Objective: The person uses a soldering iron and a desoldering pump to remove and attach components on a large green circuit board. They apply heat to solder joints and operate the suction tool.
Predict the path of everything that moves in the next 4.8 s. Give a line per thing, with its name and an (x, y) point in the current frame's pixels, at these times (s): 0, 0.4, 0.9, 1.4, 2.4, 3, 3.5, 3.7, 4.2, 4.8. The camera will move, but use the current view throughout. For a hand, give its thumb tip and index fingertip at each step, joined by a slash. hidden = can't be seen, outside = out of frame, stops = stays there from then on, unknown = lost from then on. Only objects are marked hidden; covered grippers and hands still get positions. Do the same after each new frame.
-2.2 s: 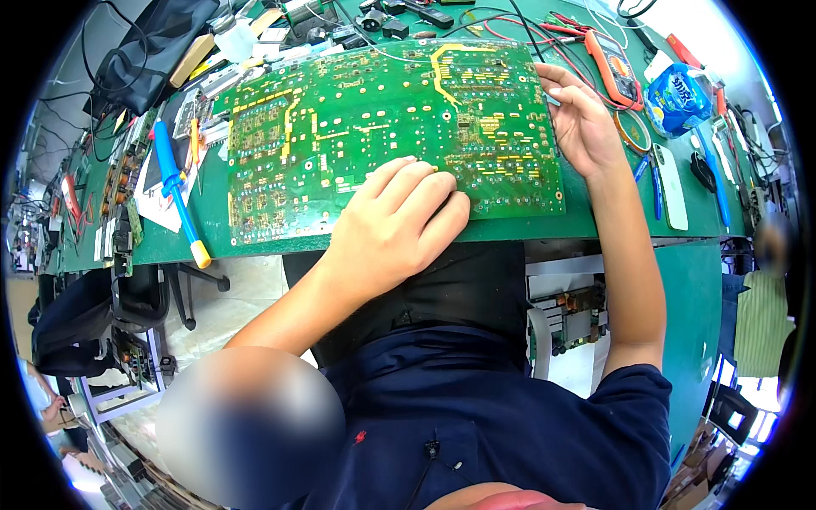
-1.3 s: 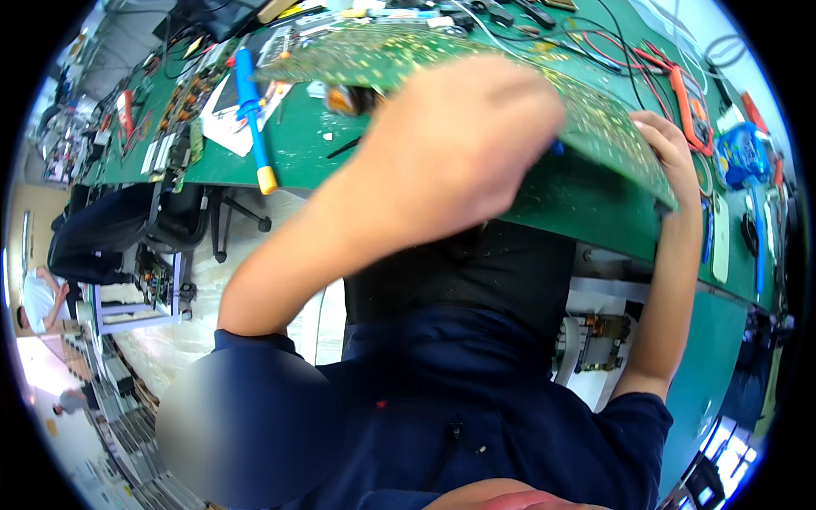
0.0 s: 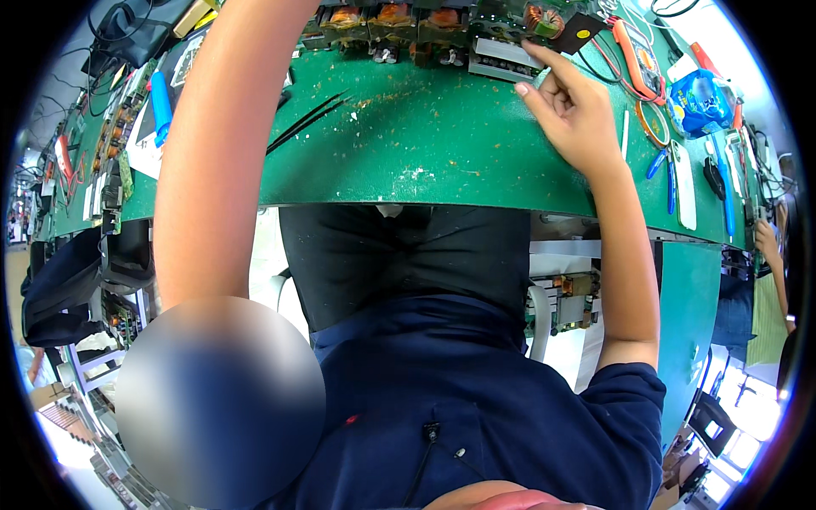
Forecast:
large green circuit board: (427, 23) (425, 21) (425, 3) outside outside outside outside outside outside outside
right hand: (520, 91)/(525, 51) (516, 90)/(520, 53) (539, 81)/(541, 53) (531, 76)/(545, 65) (525, 62)/(532, 47) (522, 71)/(534, 59) (528, 71)/(531, 52) (501, 59)/(489, 34) (504, 63)/(489, 38) (503, 67)/(490, 41)

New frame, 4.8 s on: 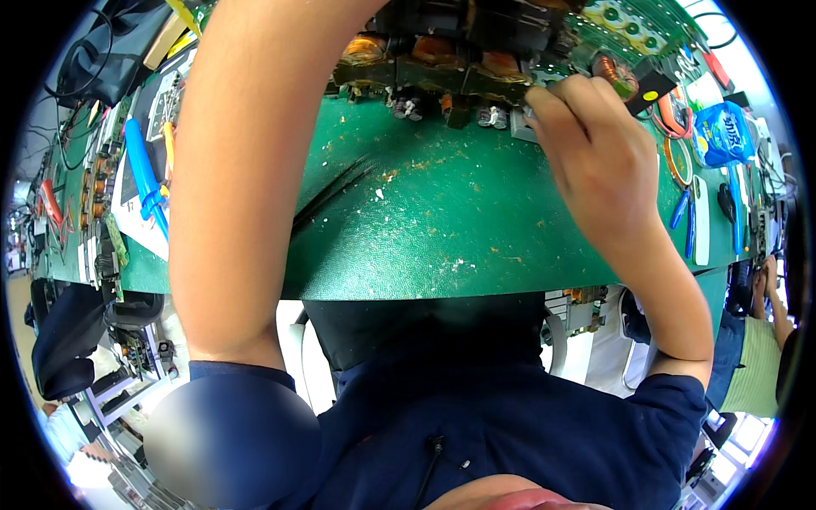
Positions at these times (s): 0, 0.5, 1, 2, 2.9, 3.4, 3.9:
large green circuit board: (459, 45) (511, 53) (585, 74) (654, 78) (576, 88) (543, 80) (539, 82)
left hand: outside outside (617, 35)/(564, 0) (597, 57)/(552, 13) (610, 16)/outside (618, 1)/outside outside
right hand: (551, 129)/(541, 98) (610, 163)/(616, 153) (589, 138)/(569, 174) (594, 130)/(553, 161) (612, 128)/(601, 130) (586, 113)/(568, 116) (584, 118)/(567, 112)

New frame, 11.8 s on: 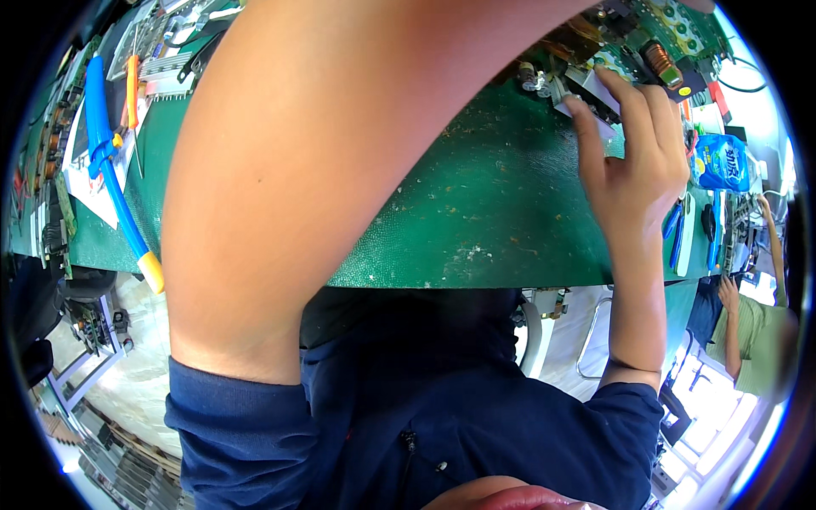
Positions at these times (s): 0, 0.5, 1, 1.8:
large green circuit board: hidden hidden (534, 26) (634, 49)
right hand: (572, 101)/(603, 74) (615, 131)/(649, 102) (648, 118)/(611, 147) (625, 112)/(594, 156)

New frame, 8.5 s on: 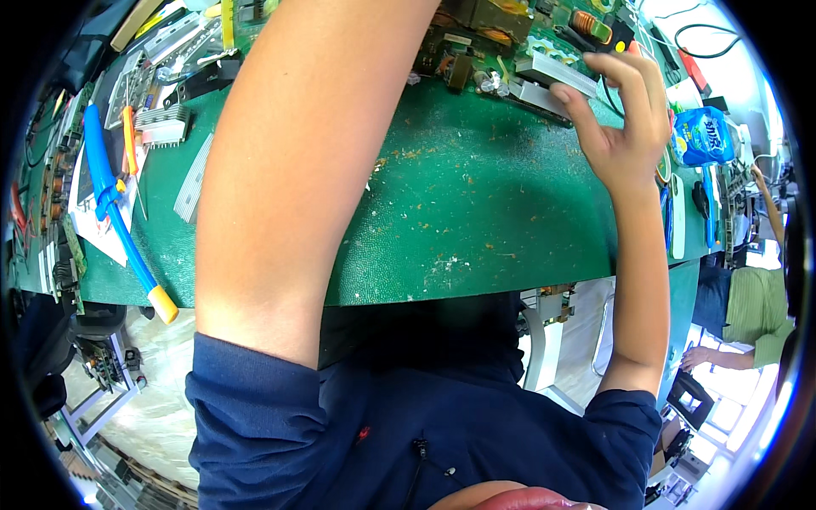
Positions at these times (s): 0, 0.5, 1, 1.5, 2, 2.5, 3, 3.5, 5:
large green circuit board: (485, 32) (485, 39) (486, 46) (458, 14) (524, 24) (568, 32) (643, 112) (540, 200) (427, 200)
thin white stick tool: hidden hidden (640, 194) (640, 194) (628, 164) stops
right hand: (555, 90)/(583, 64) (548, 114)/(561, 97) (551, 119)/(563, 115) (645, 169)/(656, 173) (634, 187)/(636, 176) (629, 170)/(640, 156) (568, 152)/(587, 116) (654, 304)/(666, 217) (570, 319)/(592, 269)

